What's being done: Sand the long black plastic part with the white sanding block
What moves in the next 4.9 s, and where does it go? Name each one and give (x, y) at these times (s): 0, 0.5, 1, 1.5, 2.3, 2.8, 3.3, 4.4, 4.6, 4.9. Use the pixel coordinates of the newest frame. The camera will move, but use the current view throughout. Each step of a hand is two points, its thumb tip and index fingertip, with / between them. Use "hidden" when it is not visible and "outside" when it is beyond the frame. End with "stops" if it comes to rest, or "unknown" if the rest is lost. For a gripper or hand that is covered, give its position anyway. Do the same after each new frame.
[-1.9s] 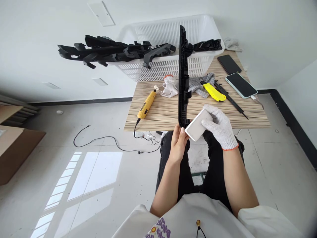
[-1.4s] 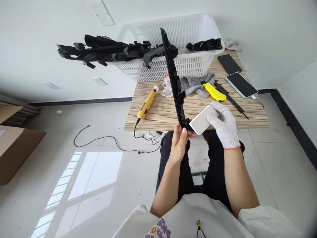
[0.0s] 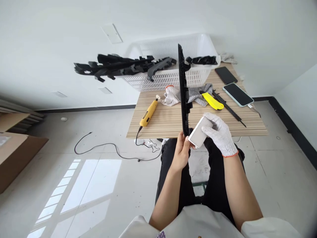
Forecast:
long black plastic part: (183, 93) (184, 93) (185, 93) (192, 93) (193, 92) (194, 92) (194, 92) (184, 97) stops
white sanding block: (201, 132) (205, 122) (204, 125) (207, 116) (206, 129) (200, 132) (201, 128) (202, 130) (201, 132) (203, 128)
left hand: (188, 136)/(190, 131) (191, 138)/(192, 132) (183, 136)/(189, 132) (184, 135)/(189, 130) (186, 135)/(190, 128) (188, 136)/(189, 129) (190, 138)/(191, 129) (205, 151)/(199, 143) (205, 150)/(201, 142) (203, 149)/(200, 145)
right hand: (201, 126)/(204, 114) (210, 118)/(212, 109) (214, 119)/(212, 115) (213, 124)/(214, 109) (215, 115)/(213, 120) (206, 114)/(205, 121) (207, 113)/(205, 120) (207, 113)/(206, 119) (207, 113)/(207, 119) (213, 112)/(211, 116)

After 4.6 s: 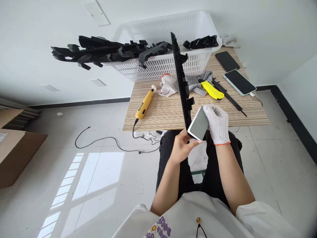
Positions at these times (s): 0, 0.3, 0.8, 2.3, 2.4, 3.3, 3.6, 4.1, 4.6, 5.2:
long black plastic part: (182, 87) (182, 87) (184, 86) (182, 83) (182, 83) (187, 96) (186, 97) (186, 107) (182, 116) (188, 117)
white sanding block: (200, 124) (202, 119) (201, 121) (201, 119) (202, 117) (213, 108) (217, 105) (199, 99) (195, 100) (198, 98)
left hand: (203, 142)/(199, 134) (202, 141)/(198, 137) (199, 138)/(197, 132) (194, 132)/(195, 127) (189, 130)/(194, 128) (189, 129)/(196, 128) (187, 128)/(193, 130) (189, 127)/(194, 129) (186, 126)/(189, 128) (190, 128)/(189, 121)

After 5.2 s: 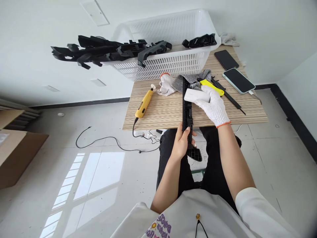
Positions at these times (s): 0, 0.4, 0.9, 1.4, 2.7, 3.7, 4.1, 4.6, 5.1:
white sanding block: (197, 97) (196, 97) (189, 100) (189, 99) (186, 101) (191, 97) (190, 98) (196, 97) (199, 96)
right hand: (196, 102)/(200, 88) (199, 100)/(206, 85) (197, 99)/(201, 90) (198, 95)/(201, 89) (196, 95)/(198, 92) (201, 91)/(202, 91) (200, 91)/(202, 92) (206, 91)/(208, 91) (205, 91)/(207, 91)

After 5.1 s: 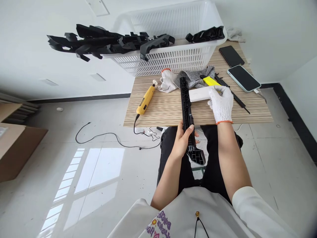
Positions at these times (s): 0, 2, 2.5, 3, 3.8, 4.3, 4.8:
long black plastic part: (188, 118) (192, 128) (192, 128) (191, 128) (191, 127) (191, 127) (193, 127)
white sanding block: (202, 94) (194, 107) (191, 110) (189, 109) (192, 108) (195, 106) (212, 87)
left hand: (193, 125)/(191, 121) (196, 125)/(199, 129) (197, 125)/(198, 130) (196, 125)/(196, 130) (196, 125)/(195, 130) (196, 125)/(196, 131) (201, 128)/(199, 130)
right hand: (209, 88)/(211, 89) (206, 102)/(201, 101) (197, 104)/(197, 102) (196, 103)/(197, 100) (197, 102)/(200, 99) (198, 102)/(202, 98) (212, 95)/(212, 92)

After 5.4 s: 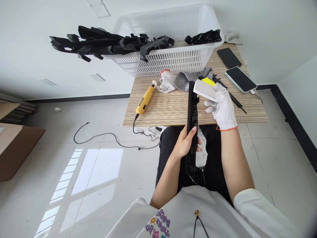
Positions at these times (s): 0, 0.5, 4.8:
right hand: (212, 92)/(210, 86) (213, 89)/(216, 87) unknown

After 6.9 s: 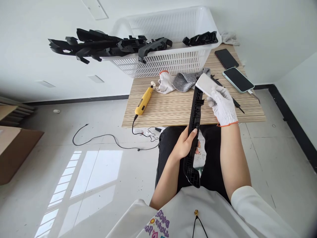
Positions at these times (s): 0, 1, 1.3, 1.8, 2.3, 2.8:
white sanding block: (208, 87) (202, 89) (207, 85) (201, 89) (202, 89) (206, 86)

